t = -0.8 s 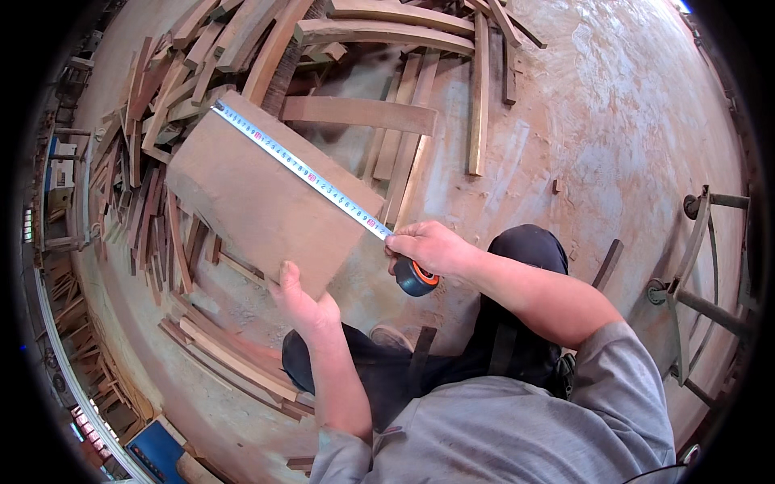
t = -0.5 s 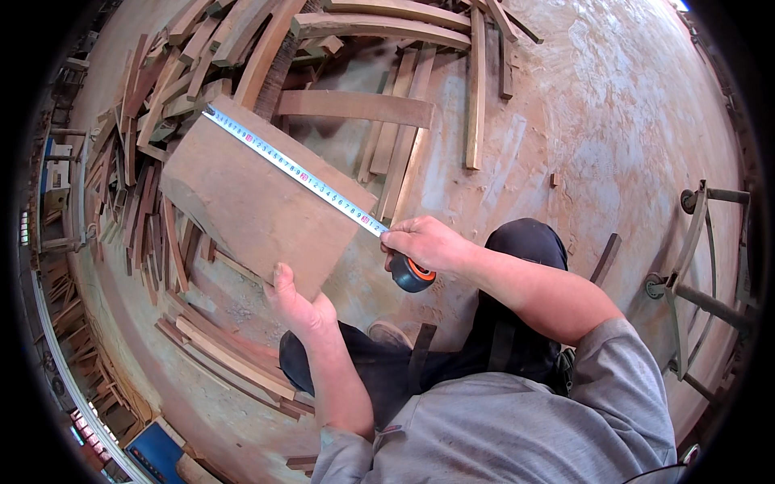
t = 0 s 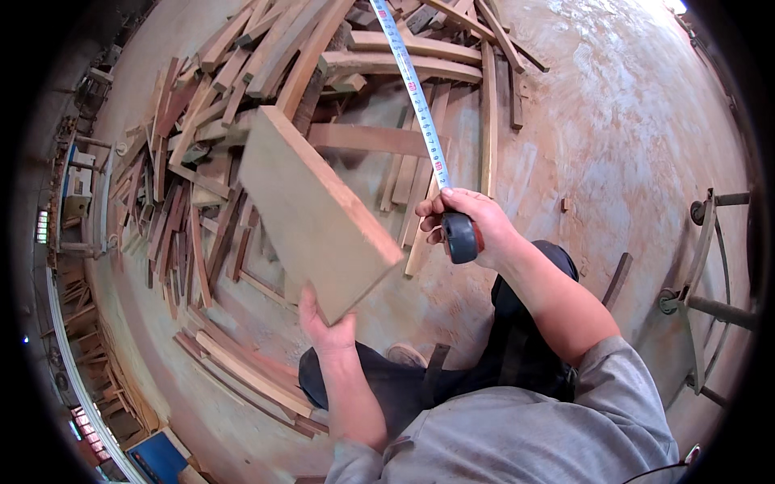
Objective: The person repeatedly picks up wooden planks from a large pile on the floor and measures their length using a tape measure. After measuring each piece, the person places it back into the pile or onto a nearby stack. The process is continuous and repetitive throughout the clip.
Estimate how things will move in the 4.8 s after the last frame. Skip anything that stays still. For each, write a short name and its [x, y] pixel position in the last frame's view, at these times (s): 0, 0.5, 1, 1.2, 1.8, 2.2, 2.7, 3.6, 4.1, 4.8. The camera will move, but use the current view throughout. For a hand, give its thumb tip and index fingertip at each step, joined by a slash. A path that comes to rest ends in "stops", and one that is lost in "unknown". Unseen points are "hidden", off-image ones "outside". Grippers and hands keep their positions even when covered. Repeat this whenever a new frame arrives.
wide flat wooden board: [312, 212] [426, 195] [546, 234] [592, 280] hidden hidden hidden hidden hidden hidden
black and orange tape measure: [459, 236] [510, 233] [577, 279] [585, 311] [614, 450] [620, 294] [567, 276] [583, 276] [587, 270] [581, 269]
narrow pale wooden strip: [426, 218] [426, 218] [426, 218] [426, 218] [426, 200] [426, 201] [446, 207] [481, 192] [487, 190] [501, 189]
left hand: [303, 288]/[309, 267] [385, 261]/[385, 242] [509, 265]/[500, 243] [471, 258]/[469, 234] [425, 223]/[414, 212] [423, 252]/[404, 245] [449, 263]/[446, 261] [464, 241]/[462, 243] [467, 239]/[465, 243] [462, 243]/[453, 221]
right hand: [445, 190]/[440, 212] [491, 195]/[490, 212] [587, 253]/[579, 261] [601, 297]/[592, 300] [628, 431]/[620, 434] [635, 260]/[621, 265] [569, 248]/[564, 259] [580, 261]/[580, 263] [586, 259]/[587, 260] [586, 247]/[580, 255]

